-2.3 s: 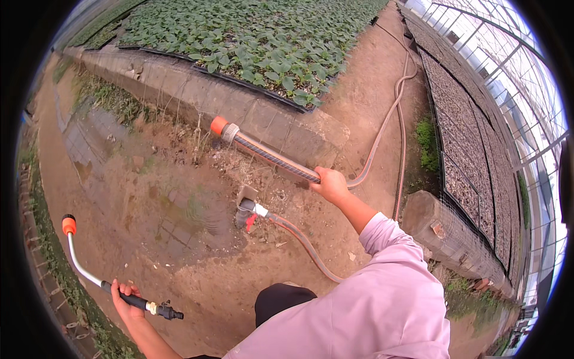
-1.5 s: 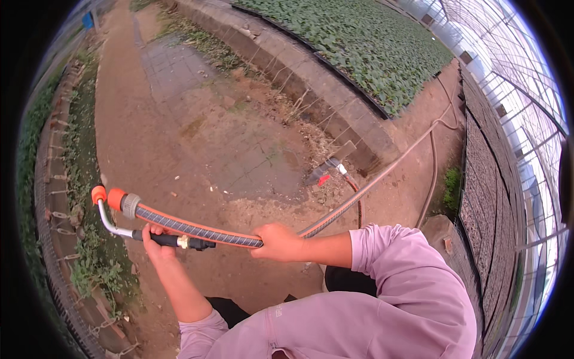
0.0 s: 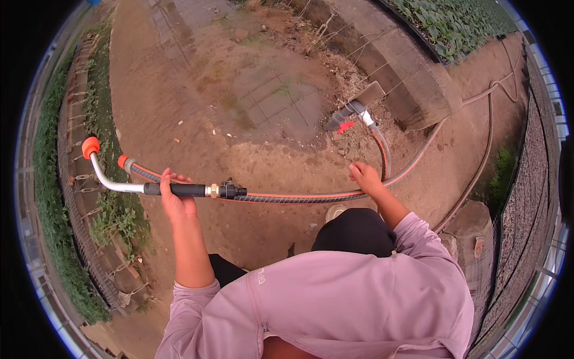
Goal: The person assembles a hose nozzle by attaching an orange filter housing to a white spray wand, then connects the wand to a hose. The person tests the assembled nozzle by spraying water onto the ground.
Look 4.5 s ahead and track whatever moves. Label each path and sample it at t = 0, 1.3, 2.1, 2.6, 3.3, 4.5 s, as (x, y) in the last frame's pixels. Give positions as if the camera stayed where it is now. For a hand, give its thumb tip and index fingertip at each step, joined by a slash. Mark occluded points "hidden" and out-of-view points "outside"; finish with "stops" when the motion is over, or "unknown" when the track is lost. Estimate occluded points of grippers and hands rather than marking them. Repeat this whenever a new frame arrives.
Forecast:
white spray wand with orange head and black grip: (145, 188) (172, 186) (184, 180) (179, 181) (150, 204) (138, 205)
orange-striped hose with orange connector: (260, 197) (273, 199) (279, 202) (271, 195) (229, 166) (195, 132)
left hand: (167, 174)/(169, 169) (188, 174)/(189, 177) (203, 171)/(202, 170) (196, 170)/(197, 168) (165, 191)/(164, 189) (145, 188)/(148, 192)
right hand: (349, 167)/(350, 168) (368, 115)/(363, 115) (262, 173)/(261, 188) (255, 169)/(258, 194) (256, 176)/(256, 178) (223, 140)/(238, 145)

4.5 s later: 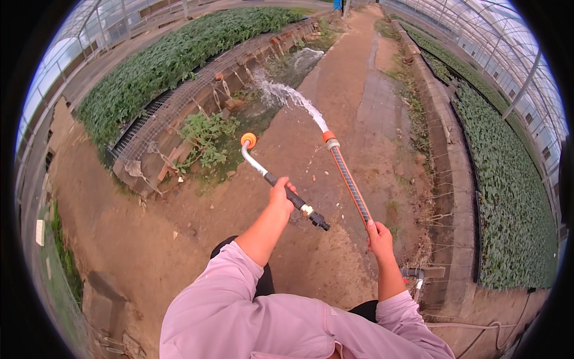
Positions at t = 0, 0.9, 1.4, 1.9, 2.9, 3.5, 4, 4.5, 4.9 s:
white spray wand with orange head and black grip: (268, 176) (268, 176) (266, 177) (268, 177) (265, 173) (252, 162) (255, 162) (266, 167) (301, 175)
orange-striped hose with orange connector: (358, 199) (343, 209) (344, 208) (346, 204) (346, 209) (347, 213) (342, 220) (344, 215) (346, 210)
left hand: (287, 177)/(285, 181) (286, 177)/(285, 181) (284, 177)/(282, 182) (286, 177)/(285, 180) (282, 172)/(281, 175) (266, 161)/(266, 164) (267, 162)/(268, 163) (283, 168)/(279, 170) (318, 189)/(312, 187)
right hand: (369, 222)/(366, 231) (359, 227)/(357, 238) (356, 226)/(354, 235) (362, 224)/(359, 234) (363, 225)/(359, 236) (365, 232)/(362, 242) (360, 235)/(359, 246) (359, 230)/(359, 241) (358, 226)/(359, 236)

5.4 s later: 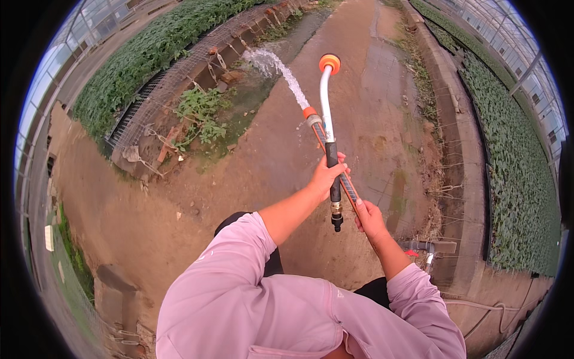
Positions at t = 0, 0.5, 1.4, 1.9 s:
white spray wand with orange head and black grip: (331, 144) (337, 137) (372, 147) (319, 126)
orange-striped hose with orange connector: (350, 190) (362, 190) (377, 189) (341, 178)
left hand: (346, 164)/(343, 157) (353, 158)/(349, 152) (382, 164)/(378, 161) (333, 151)/(330, 141)
right hand: (357, 200)/(356, 213) (367, 198)/(370, 195) (372, 190)/(380, 176) (345, 191)/(351, 179)

